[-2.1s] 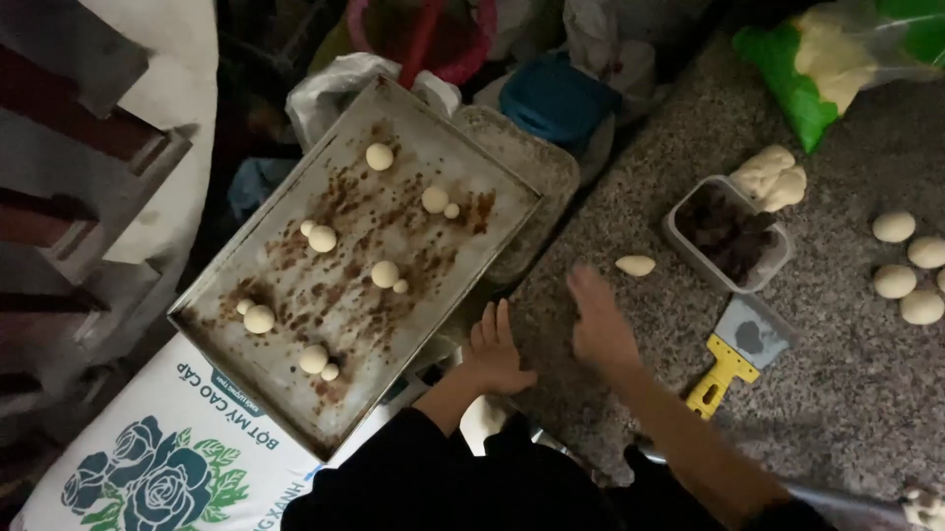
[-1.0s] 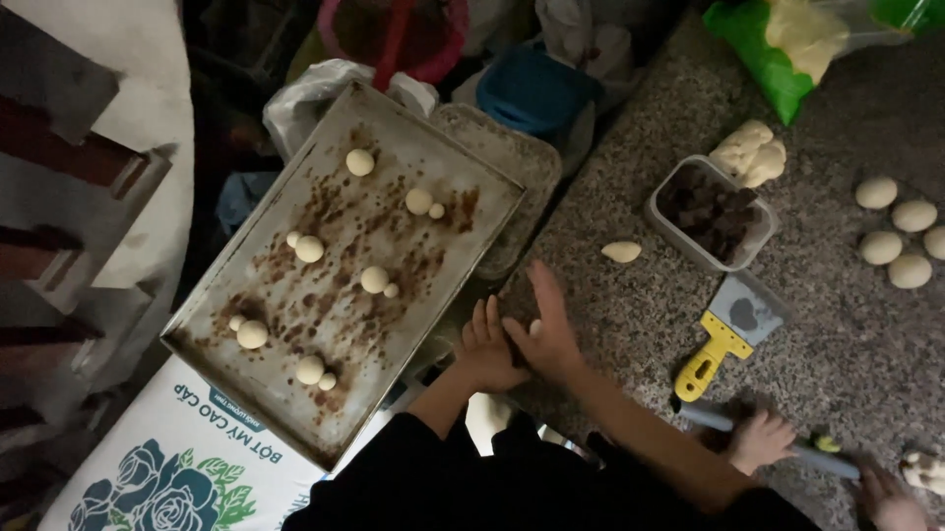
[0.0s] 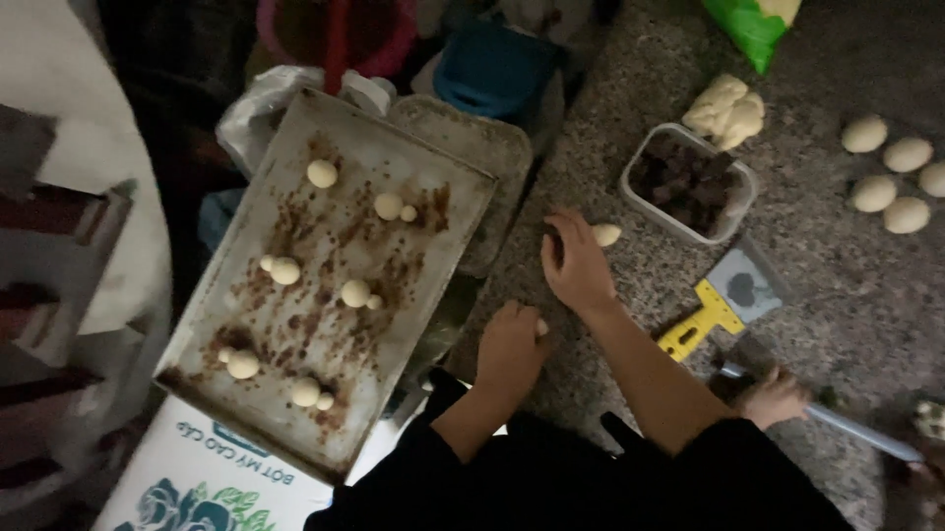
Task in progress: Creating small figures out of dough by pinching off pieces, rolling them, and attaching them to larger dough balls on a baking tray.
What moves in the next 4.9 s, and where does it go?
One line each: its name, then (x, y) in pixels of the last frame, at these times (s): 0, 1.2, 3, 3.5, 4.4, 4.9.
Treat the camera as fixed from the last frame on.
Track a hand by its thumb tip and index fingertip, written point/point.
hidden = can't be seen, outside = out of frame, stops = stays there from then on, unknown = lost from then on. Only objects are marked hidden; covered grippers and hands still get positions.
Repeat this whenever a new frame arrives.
small round dough ball: (540, 326) (313, 169) (304, 170) stops
elongated dough piece: (605, 235) (605, 235) (605, 235) (586, 237) hidden hidden
left hand: (548, 331)/(537, 328) (304, 159)/(314, 152) (294, 165)/(288, 155) (527, 394)/(535, 369) (465, 417)/(474, 389) (484, 405)/(490, 375)
right hand: (548, 237)/(548, 218) (555, 228)/(556, 209) (829, 459)/(859, 398) (600, 257)/(591, 228) (524, 299)/(544, 261) (528, 271)/(551, 228)

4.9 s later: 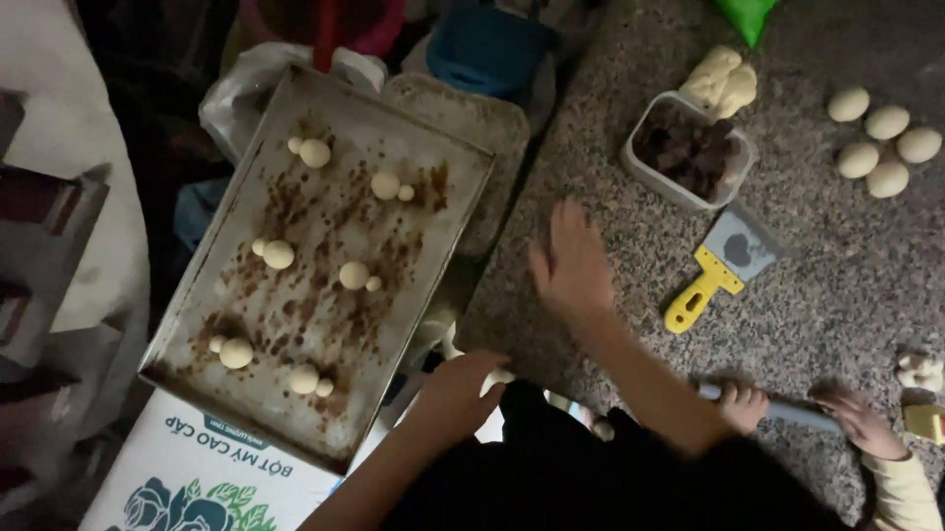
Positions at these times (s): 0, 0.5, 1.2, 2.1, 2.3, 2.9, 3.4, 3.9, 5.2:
elongated dough piece: hidden hidden hidden hidden hidden (592, 370) (600, 364) (570, 363) (578, 365)
yellow-handled dough scraper: (719, 270) (719, 270) (719, 270) (719, 270) (719, 270) (723, 306) (712, 339) (658, 419) (638, 409)
left hand: (498, 390)/(502, 360) (542, 313)/(536, 282) (592, 371)/(560, 311) (612, 333)/(600, 273) (597, 388)/(586, 312) (568, 380)/(579, 339) (612, 375)/(611, 358) (608, 371)/(606, 363) (607, 370)/(602, 359)
right hand: (537, 255)/(559, 213) (546, 254)/(554, 220) (553, 361)/(584, 302) (593, 303)/(604, 264) (593, 341)/(601, 302) (679, 344)/(713, 325) (716, 389)/(736, 365) (692, 445)/(716, 419) (632, 402)/(659, 405)

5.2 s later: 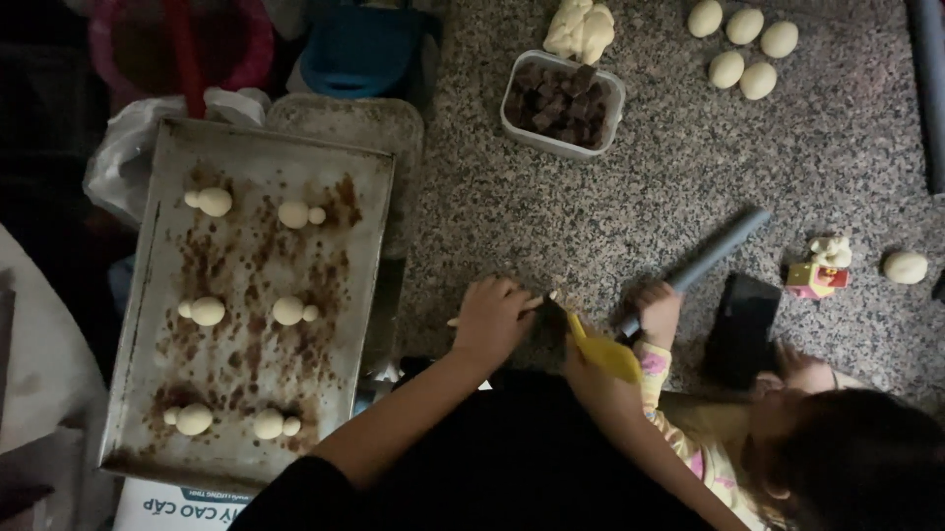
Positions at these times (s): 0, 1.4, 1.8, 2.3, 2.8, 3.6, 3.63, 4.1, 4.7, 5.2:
elongated dough piece: (509, 308) hidden hidden hidden hidden hidden hidden (530, 299) (529, 299) (515, 302)
yellow-handled dough scraper: (579, 333) (569, 318) (570, 332) (568, 311) (560, 319) (551, 315) (553, 312) (537, 327) (537, 327) (549, 323)
left hand: (533, 305)/(529, 297) (515, 310)/(514, 307) (507, 315)/(507, 309) (501, 318)/(504, 305) (498, 315)/(502, 307) (488, 318)/(492, 306) (488, 319)/(492, 306) (478, 322)/(484, 312) (477, 318)/(482, 307) (472, 320)/(478, 306)
right hand: (562, 328)/(585, 323) (556, 329)/(559, 322) (544, 335)/(553, 316) (530, 287)/(547, 285) (540, 326)/(550, 313) (527, 324)/(546, 315) (525, 323)/(547, 316) (510, 334)/(529, 315) (504, 329)/(527, 328) (517, 330)/(530, 330)

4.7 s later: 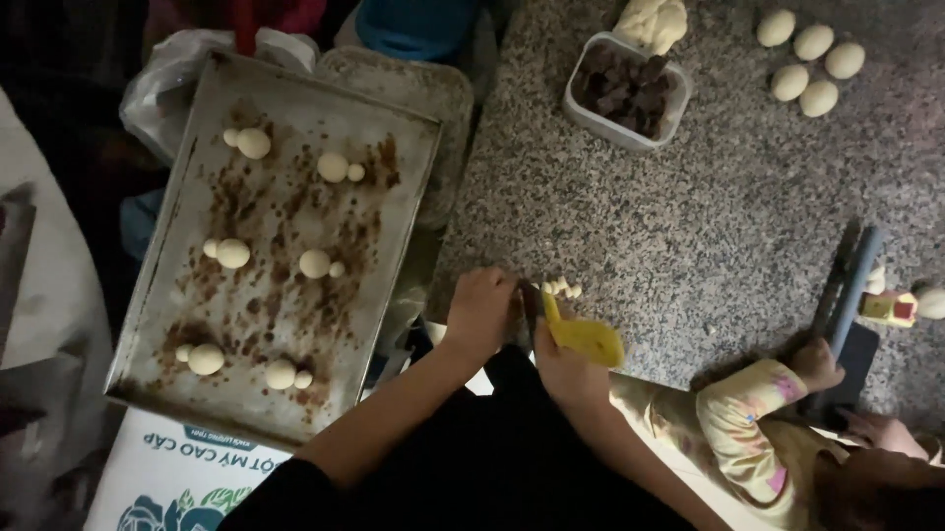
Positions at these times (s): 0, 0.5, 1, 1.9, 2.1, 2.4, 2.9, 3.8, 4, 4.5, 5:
elongated dough piece: (558, 289) (545, 292) (569, 288) (552, 289) (552, 287) (549, 289) (543, 287) stops
yellow-handled dough scraper: (555, 320) (565, 316) (554, 302) (534, 318) (525, 315) (536, 314) (523, 319) (637, 249) (636, 252) (655, 253) (655, 253)
left hand: (505, 302)/(512, 292) (500, 303)/(508, 290) (492, 303)/(499, 291) (479, 309)/(487, 294) (479, 302)/(485, 294) (480, 306)/(481, 296) (479, 300)/(474, 305) (492, 301)/(490, 293) (487, 299)/(487, 291) (505, 298)/(499, 294) (503, 289)/(493, 283)
right hand: (530, 317)/(551, 319) (543, 319)/(557, 321) (531, 305)/(547, 312) (514, 318)/(532, 330) (508, 310)/(526, 312) (529, 327)/(531, 310) (511, 327)/(520, 314) (647, 269)/(638, 212) (657, 268)/(628, 213) (592, 277)/(570, 249) (591, 281)/(566, 262)

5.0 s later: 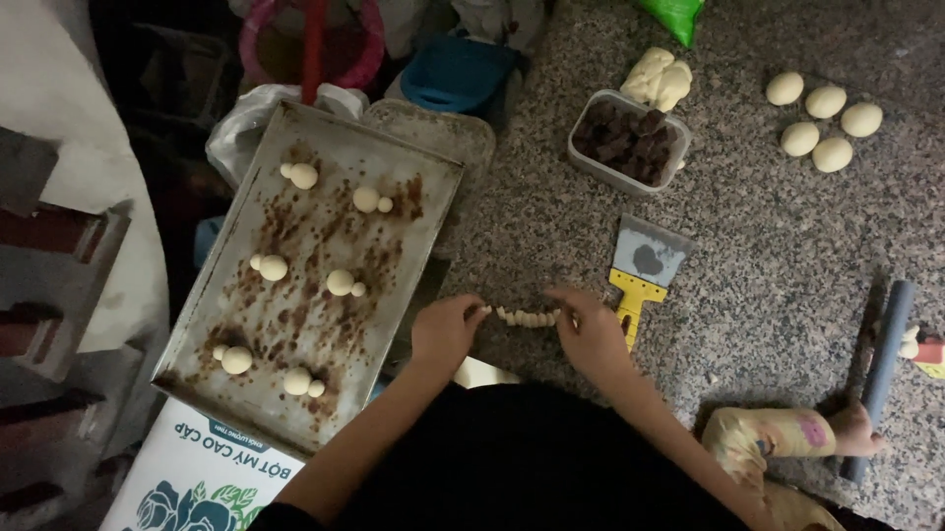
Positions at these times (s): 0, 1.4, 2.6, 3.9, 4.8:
tiny dough bit: (486, 310) (481, 302) (475, 305) (462, 309) (459, 313)
left hand: (487, 311)/(481, 307) (462, 294)/(471, 280) (462, 316)/(477, 301) (458, 329)/(484, 325) (455, 330)/(473, 307)
right hand: (567, 309)/(546, 289) (482, 303)/(479, 294) (485, 315)/(478, 305) (480, 320)/(476, 313) (476, 343)/(475, 312)

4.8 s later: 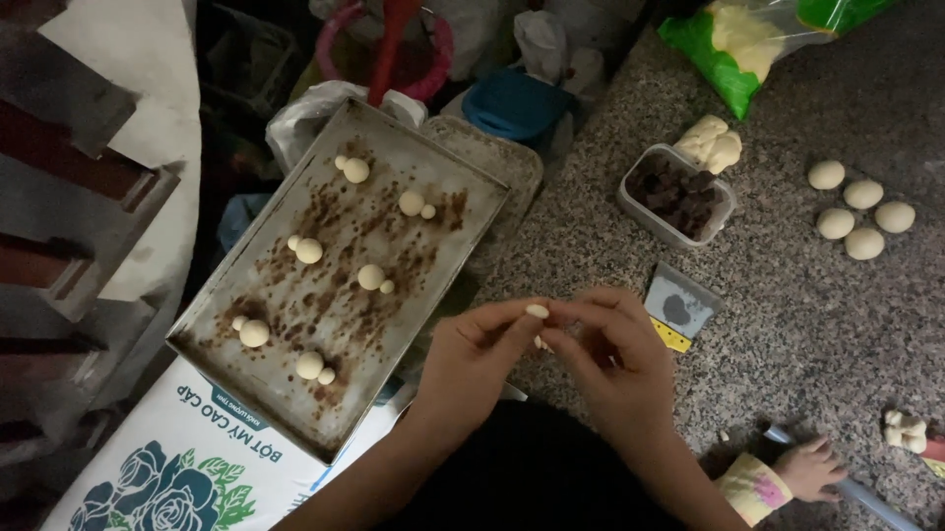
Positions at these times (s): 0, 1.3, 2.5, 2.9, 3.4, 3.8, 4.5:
tiny dough bit: (537, 311) (547, 323) (555, 330) (550, 335) (546, 327) stops
left hand: (532, 325)/(550, 308) (533, 333)/(546, 328) (523, 329)/(538, 334) (535, 341)/(541, 338) (539, 343)/(546, 325) stops
right hand: (549, 342)/(553, 312) (549, 351)/(548, 318) (557, 340)/(558, 327) (550, 342)/(562, 340) stops

